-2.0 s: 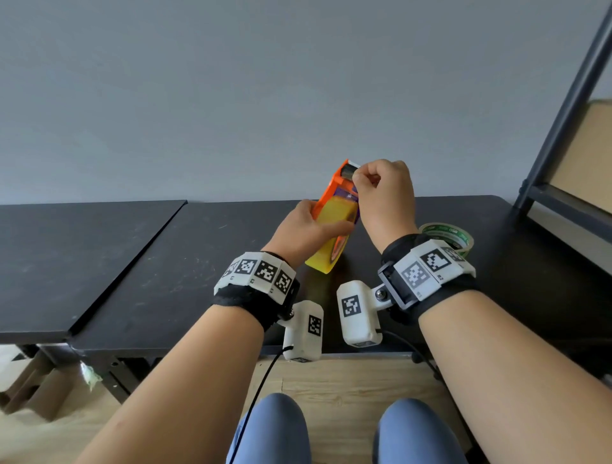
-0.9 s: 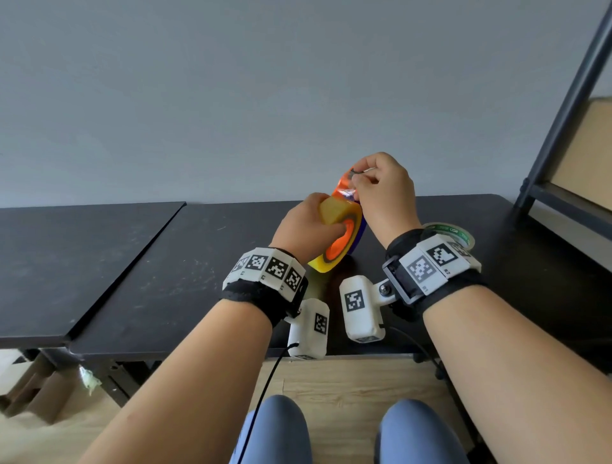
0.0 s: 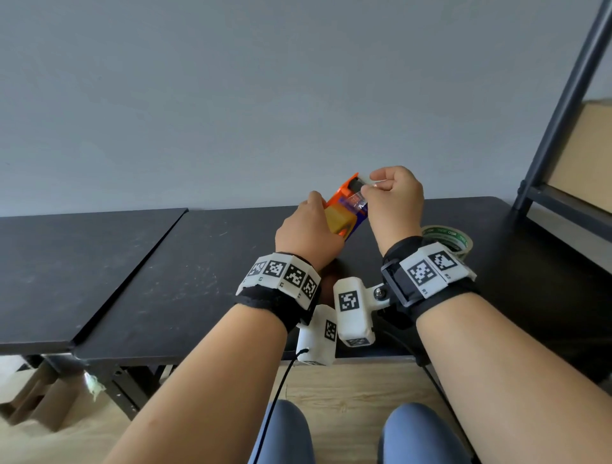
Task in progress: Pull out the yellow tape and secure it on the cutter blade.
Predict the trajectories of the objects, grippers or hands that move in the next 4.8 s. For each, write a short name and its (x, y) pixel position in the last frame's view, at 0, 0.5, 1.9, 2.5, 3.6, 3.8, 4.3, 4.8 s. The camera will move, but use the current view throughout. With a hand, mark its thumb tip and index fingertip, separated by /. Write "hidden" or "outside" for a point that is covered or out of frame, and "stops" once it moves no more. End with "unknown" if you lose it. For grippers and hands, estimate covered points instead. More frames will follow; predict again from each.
orange and purple tape dispenser with yellow tape: (339, 216) (343, 218) (335, 216) (333, 217) (328, 220) stops
left hand: (340, 230)/(325, 210) (342, 237)/(328, 213) (329, 232)/(314, 210) (329, 236)/(312, 211) (325, 240)/(308, 211) stops
right hand: (372, 186)/(371, 174) (372, 184)/(379, 179) (389, 180)/(392, 170) (378, 185)/(382, 173) (359, 202)/(350, 197) (367, 187)/(352, 193) (346, 189)/(344, 193) (350, 191)/(349, 196)

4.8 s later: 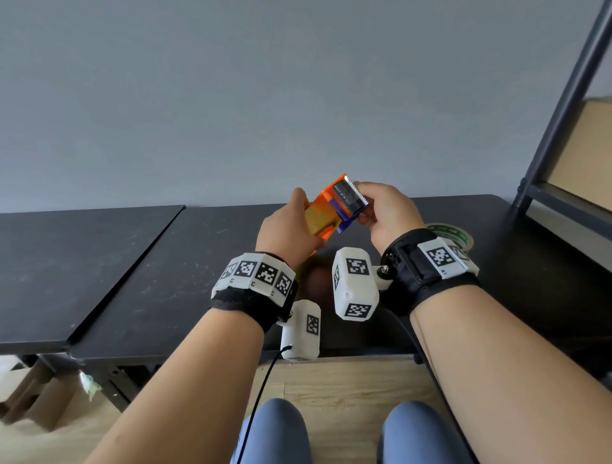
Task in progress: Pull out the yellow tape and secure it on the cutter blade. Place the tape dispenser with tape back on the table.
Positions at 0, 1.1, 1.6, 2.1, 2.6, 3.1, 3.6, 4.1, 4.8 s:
orange and purple tape dispenser with yellow tape: (328, 215) (323, 218) (330, 217) (331, 214) (343, 208) (338, 209) (317, 212) (325, 226) (329, 235)
left hand: (326, 237)/(307, 210) (326, 240)/(307, 209) (334, 235)/(315, 208) (329, 234)/(325, 198) (326, 188)/(320, 160) (310, 187)/(301, 173) (283, 189)/(268, 187) (286, 218)/(292, 231) (301, 257)/(305, 259)
right hand: (351, 188)/(350, 193) (358, 197)/(349, 190) (361, 242)/(343, 215) (340, 244)/(341, 211) (360, 226)/(363, 202) (338, 225)/(361, 207) (329, 221)/(329, 219) (333, 240)/(340, 214) (338, 244)/(344, 228)

